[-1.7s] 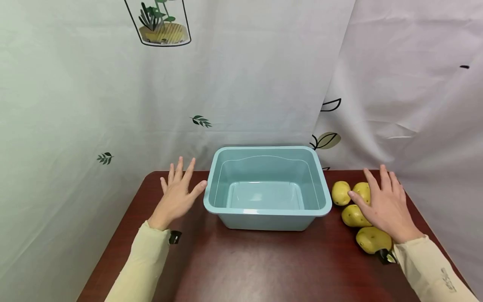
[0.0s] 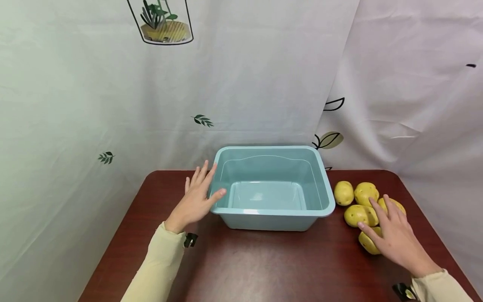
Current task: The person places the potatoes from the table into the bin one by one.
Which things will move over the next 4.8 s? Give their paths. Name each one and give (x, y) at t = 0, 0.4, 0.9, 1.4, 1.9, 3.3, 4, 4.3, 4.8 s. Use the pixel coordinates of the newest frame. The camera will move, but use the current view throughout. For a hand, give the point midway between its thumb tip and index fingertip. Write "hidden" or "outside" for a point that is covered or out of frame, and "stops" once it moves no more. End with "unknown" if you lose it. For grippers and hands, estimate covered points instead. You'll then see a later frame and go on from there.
right hand: (366, 213) (365, 218) (368, 227) (370, 237) (373, 240) (377, 244) (376, 245) (375, 243) (373, 238)

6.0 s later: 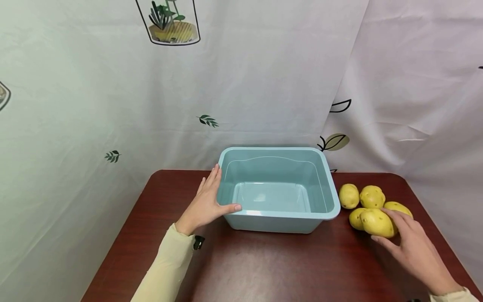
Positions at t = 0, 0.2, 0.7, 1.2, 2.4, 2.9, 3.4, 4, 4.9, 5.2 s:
yellow potato: (377, 222) (377, 221) (375, 213) (373, 207) (362, 193) (356, 190) (349, 187) (342, 182) (334, 182) (329, 183)
right hand: (378, 225) (378, 223) (379, 216) (375, 209) (363, 195) (357, 192) (349, 189) (342, 185) (334, 186) (329, 186)

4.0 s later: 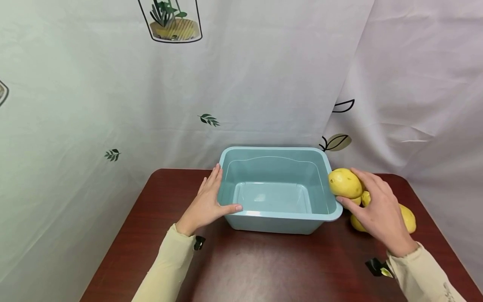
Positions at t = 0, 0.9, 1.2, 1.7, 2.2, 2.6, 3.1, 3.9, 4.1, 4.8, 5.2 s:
yellow potato: (345, 183) (337, 183) (332, 184) (328, 184) (322, 185) (318, 185) (316, 186) (312, 190) (303, 211) stops
right hand: (345, 186) (336, 187) (331, 187) (327, 188) (322, 188) (318, 189) (314, 189) (312, 192) (314, 191) (320, 190) (324, 190)

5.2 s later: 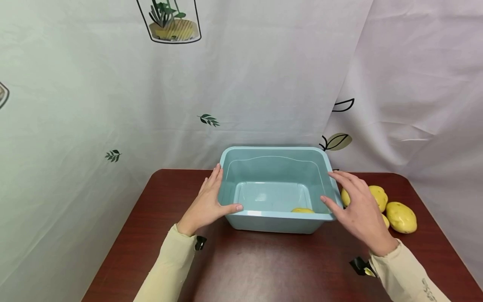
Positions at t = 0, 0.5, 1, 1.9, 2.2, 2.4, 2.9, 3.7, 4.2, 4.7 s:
right hand: (324, 189) (330, 190) (337, 190) (351, 195) (354, 196) (355, 198) (358, 201) (360, 207) (361, 210) (361, 215)

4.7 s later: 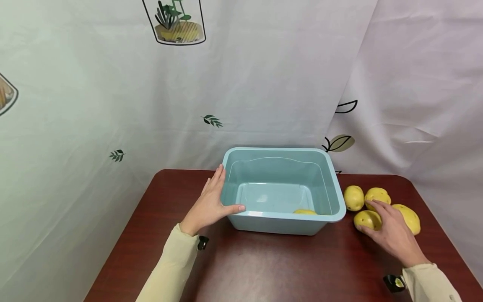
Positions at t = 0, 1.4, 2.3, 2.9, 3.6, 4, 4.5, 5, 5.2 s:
right hand: (364, 217) (366, 224) (371, 226) (371, 225) (370, 223) (370, 223) (371, 221) (370, 218) (370, 217)

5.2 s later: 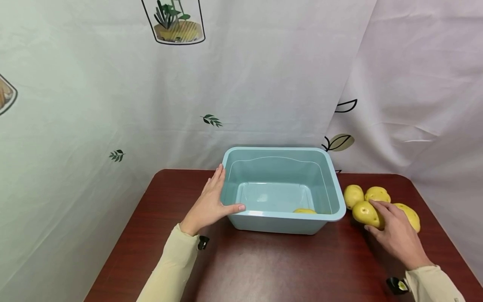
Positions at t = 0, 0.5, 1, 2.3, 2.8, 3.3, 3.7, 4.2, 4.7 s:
yellow potato: (367, 214) (367, 212) (368, 211) (367, 203) (368, 200) (367, 198) (366, 195) (363, 192) (361, 192)
right hand: (370, 216) (369, 215) (370, 213) (370, 207) (371, 204) (370, 201) (370, 198) (366, 197) (363, 195)

